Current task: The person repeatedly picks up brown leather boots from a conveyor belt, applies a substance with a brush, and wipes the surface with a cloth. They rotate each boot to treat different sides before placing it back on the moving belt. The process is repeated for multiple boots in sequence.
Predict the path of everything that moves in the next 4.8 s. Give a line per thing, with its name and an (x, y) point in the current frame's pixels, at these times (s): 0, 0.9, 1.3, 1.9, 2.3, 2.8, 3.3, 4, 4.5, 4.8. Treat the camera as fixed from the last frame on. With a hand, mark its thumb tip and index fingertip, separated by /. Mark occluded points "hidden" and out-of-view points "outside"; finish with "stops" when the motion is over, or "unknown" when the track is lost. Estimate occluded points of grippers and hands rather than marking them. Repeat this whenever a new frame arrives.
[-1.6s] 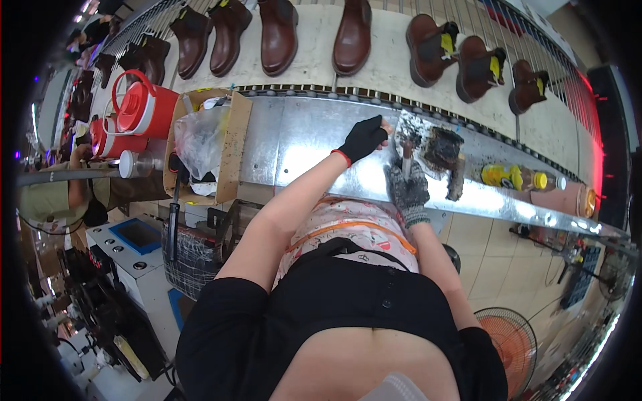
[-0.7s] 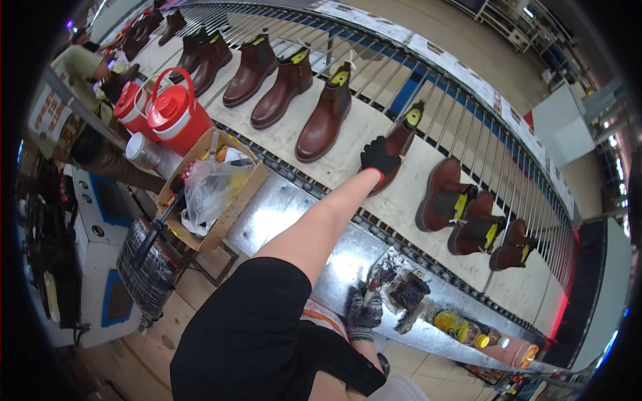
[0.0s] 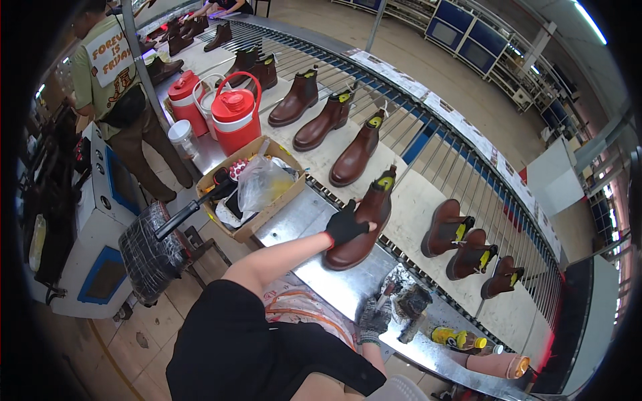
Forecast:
brown leather ankle boot: (363, 223) (340, 256) (341, 264) (357, 276) (348, 261) (333, 251) (373, 255) (379, 269) stops
small applicator brush: (384, 297) (393, 329) (393, 330) (410, 303) (403, 299) (403, 323) (408, 328) (421, 292) (417, 287) (417, 287)
left hand: (375, 226)/(357, 199) (384, 202)/(391, 216) (391, 203)/(386, 234) (349, 212)/(357, 261) (347, 184)/(357, 230) (337, 176)/(343, 199) (334, 196)/(368, 235) (337, 226)/(366, 259) stops
right hand: (371, 299)/(375, 298) (387, 331)/(402, 324) (387, 331)/(404, 325) (398, 326)/(403, 315) (391, 314)/(409, 298) (390, 332)/(405, 326) (399, 335)/(414, 330) (403, 325)/(414, 306) (400, 318)/(410, 300) (406, 315)/(412, 299)

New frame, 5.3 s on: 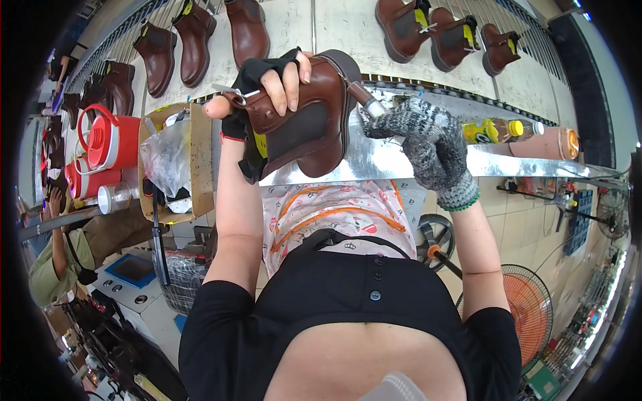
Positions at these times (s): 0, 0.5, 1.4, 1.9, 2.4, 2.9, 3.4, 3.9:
brown leather ankle boot: (301, 118) (272, 109) (264, 106) (277, 103) (280, 105) (298, 129) (311, 141) (317, 142)
small applicator brush: (371, 105) (327, 114) (348, 142) (362, 146) (382, 135) (379, 133) (370, 135) (357, 148)
left hand: (195, 120)/(272, 115) (167, 97)/(225, 87) (178, 78)/(216, 65) (215, 61)/(222, 65) (229, 81)/(215, 76) (275, 134)/(237, 125) (299, 176)/(273, 147) (311, 192)/(285, 154)
right hand: (395, 141)/(377, 129) (349, 129)/(331, 129) (354, 147)/(347, 144) (396, 126)/(363, 137) (393, 128)/(393, 123) (382, 128)/(385, 115) (384, 127)/(365, 133) (367, 159)/(356, 152)

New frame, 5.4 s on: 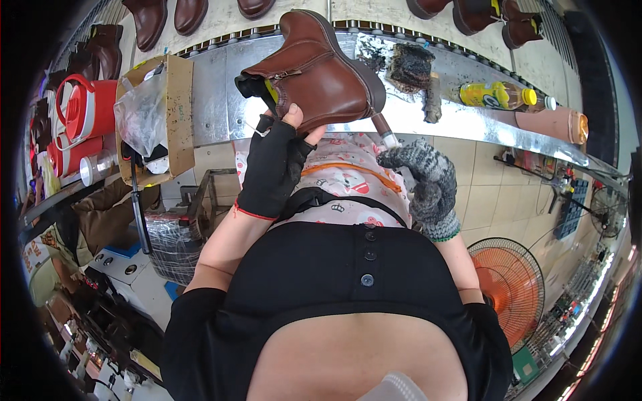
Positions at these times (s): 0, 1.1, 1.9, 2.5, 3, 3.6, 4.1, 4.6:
brown leather ankle boot: (314, 76) outside outside stops
brown leather ankle boot: (255, 7) (255, 7) outside outside (270, 52) (279, 68) (264, 64) (267, 67)
small applicator brush: (387, 136) (398, 111) (399, 120) (392, 116) (395, 110) (399, 116) (403, 108) (410, 77)
left hand: (294, 108)/(298, 98) outside outside outside (273, 67)/(238, 52) outside (180, 12)/(250, 19) (156, 87)/(248, 69)
right hand: (405, 174)/(387, 157) (380, 117)/(390, 104) (383, 123)/(389, 112) (379, 123)/(384, 110) (381, 117)/(386, 105) (384, 126)/(396, 109) (394, 122)/(410, 104) (417, 118)/(413, 98)

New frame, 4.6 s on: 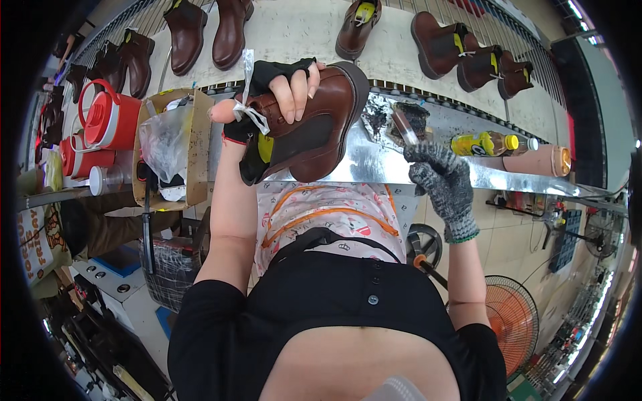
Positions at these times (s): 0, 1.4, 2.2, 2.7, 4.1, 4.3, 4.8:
brown leather ankle boot: (306, 125) (290, 112) (276, 100) (276, 99) (292, 121) (300, 130) (316, 138)
small applicator brush: (408, 134) (354, 103) (333, 127) (344, 145) (379, 137) (376, 135) (367, 136)
left hand: (197, 120)/(279, 120) (184, 90)/(261, 88) (185, 56)/(237, 49) (193, 44)/(238, 34) (258, 109)/(227, 98) (274, 138)/(240, 121) (295, 171)/(267, 147)
right hand: (413, 170)/(410, 153) (369, 134)/(356, 125) (349, 137)/(335, 139) (352, 144)/(341, 147) (390, 124)/(375, 131) (381, 127)/(374, 129) (380, 136)/(361, 138)

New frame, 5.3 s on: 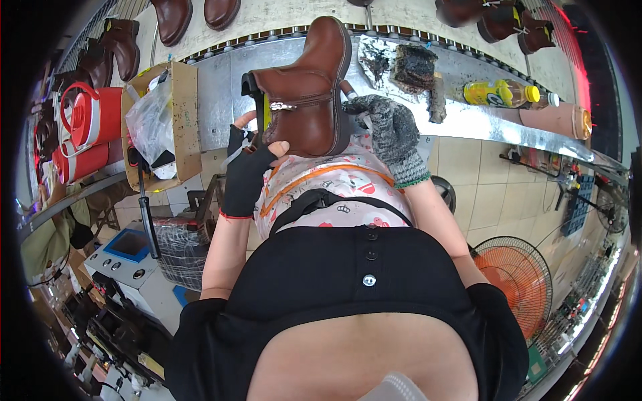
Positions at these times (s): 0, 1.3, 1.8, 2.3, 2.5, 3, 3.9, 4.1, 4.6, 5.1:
brown leather ankle boot: (307, 94) (319, 81) (306, 93) outside outside outside stops
small applicator brush: (353, 98) (393, 142) (436, 129) (408, 107) (406, 108) (409, 110) (409, 112) (409, 112) (413, 109) (416, 109)
left hand: (282, 144)/(259, 116) (302, 122)/(303, 105) (267, 117)/(281, 99) outside outside outside (301, 25)/(304, 21) (309, 30)/(309, 15) (301, 45)/(292, 28) (308, 64)/(292, 40)
right hand: (368, 104)/(351, 104) (403, 192)/(391, 168) (447, 130)/(439, 115) (386, 112)/(401, 100) (383, 114)/(400, 103) (385, 115)/(402, 108) (387, 117)/(401, 109) (387, 116)/(401, 107) (390, 113)/(408, 106) (395, 112)/(407, 104)

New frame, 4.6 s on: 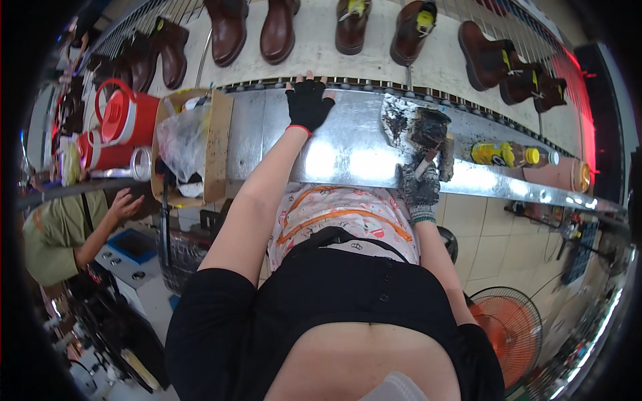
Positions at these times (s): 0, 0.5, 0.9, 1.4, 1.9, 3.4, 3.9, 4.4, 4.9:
small applicator brush: (424, 165) (427, 166) (411, 175) (405, 169) (407, 169) (377, 135) stops
left hand: (331, 94)/(324, 76) (335, 113)/(324, 88) (335, 115)/(322, 92) (333, 113)/(322, 95) (334, 110)/(329, 99) (314, 126)/(313, 109) stops
right hand: (404, 167)/(421, 161) (408, 167)/(420, 160) (394, 182)/(403, 171) (387, 177)/(397, 164) (388, 177)/(398, 163) (369, 145)/(376, 132) (371, 143)/(382, 123) (370, 143)/(379, 127) (372, 145)/(379, 131)

